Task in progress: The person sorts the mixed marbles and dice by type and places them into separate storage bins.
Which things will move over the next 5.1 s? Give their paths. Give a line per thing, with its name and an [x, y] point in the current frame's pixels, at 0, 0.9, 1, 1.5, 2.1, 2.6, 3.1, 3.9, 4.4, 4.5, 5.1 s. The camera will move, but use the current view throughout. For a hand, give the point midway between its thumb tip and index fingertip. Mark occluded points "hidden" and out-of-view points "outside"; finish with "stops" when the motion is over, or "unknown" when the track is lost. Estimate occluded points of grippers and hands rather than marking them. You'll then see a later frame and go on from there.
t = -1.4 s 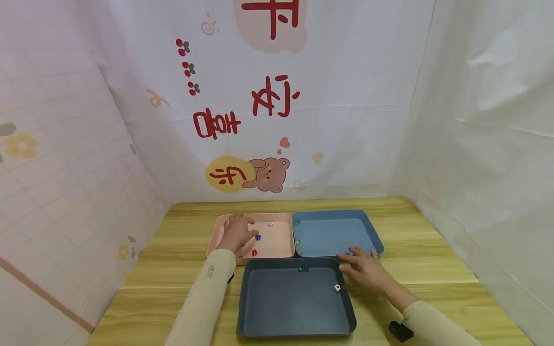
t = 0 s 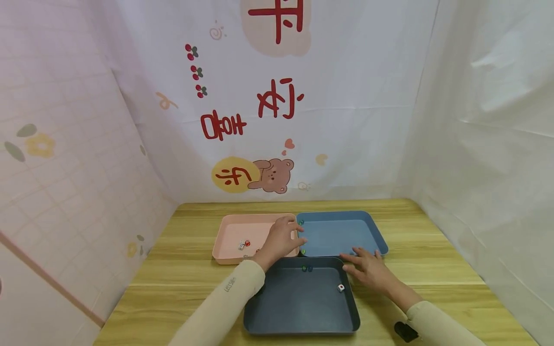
white die: [341, 287] [341, 287] [341, 287] [341, 287] [341, 287] [340, 285] [335, 279] [317, 258] [296, 241] [289, 237] [261, 228]
left hand: [306, 238] [335, 276] [336, 278] [342, 288] [343, 291] [343, 289] [338, 282] [318, 261] [296, 245] [290, 241] [264, 233]

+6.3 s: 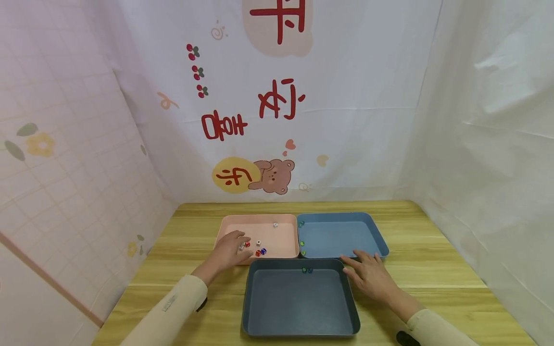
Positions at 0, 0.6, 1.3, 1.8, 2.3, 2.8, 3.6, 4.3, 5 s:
dark blue marble: [310, 270] [310, 270] [310, 270] [310, 270] [310, 270] [314, 273] [326, 271] [335, 271] [328, 255]
left hand: [250, 248] [251, 275] stops
right hand: [344, 266] [339, 265] [320, 272] [315, 273] [312, 273] [316, 276] [328, 274] [338, 276] [332, 258]

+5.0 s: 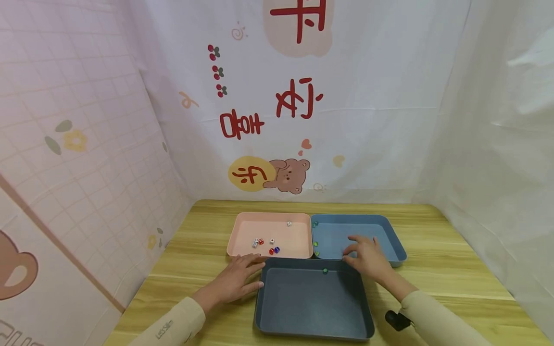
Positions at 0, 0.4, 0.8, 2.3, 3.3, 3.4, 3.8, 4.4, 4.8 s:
dark blue marble: [345, 256] [357, 237] [342, 225] stops
green marble: [325, 271] [325, 271] [325, 271] [325, 271] [327, 273] [328, 273] [327, 266] [337, 253] [339, 249]
right hand: [347, 260] [359, 241] [361, 233] [336, 276] [329, 277] [329, 277] [329, 270] [340, 256] [342, 252]

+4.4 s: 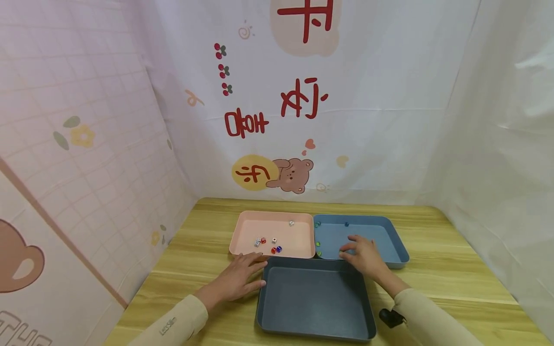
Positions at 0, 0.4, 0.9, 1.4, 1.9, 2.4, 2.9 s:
left hand: [266, 275] [266, 275] [265, 275] [266, 275] [267, 274] [270, 255] unknown
right hand: [342, 256] [345, 252] [345, 246] [349, 244] [354, 244] [357, 247] unknown

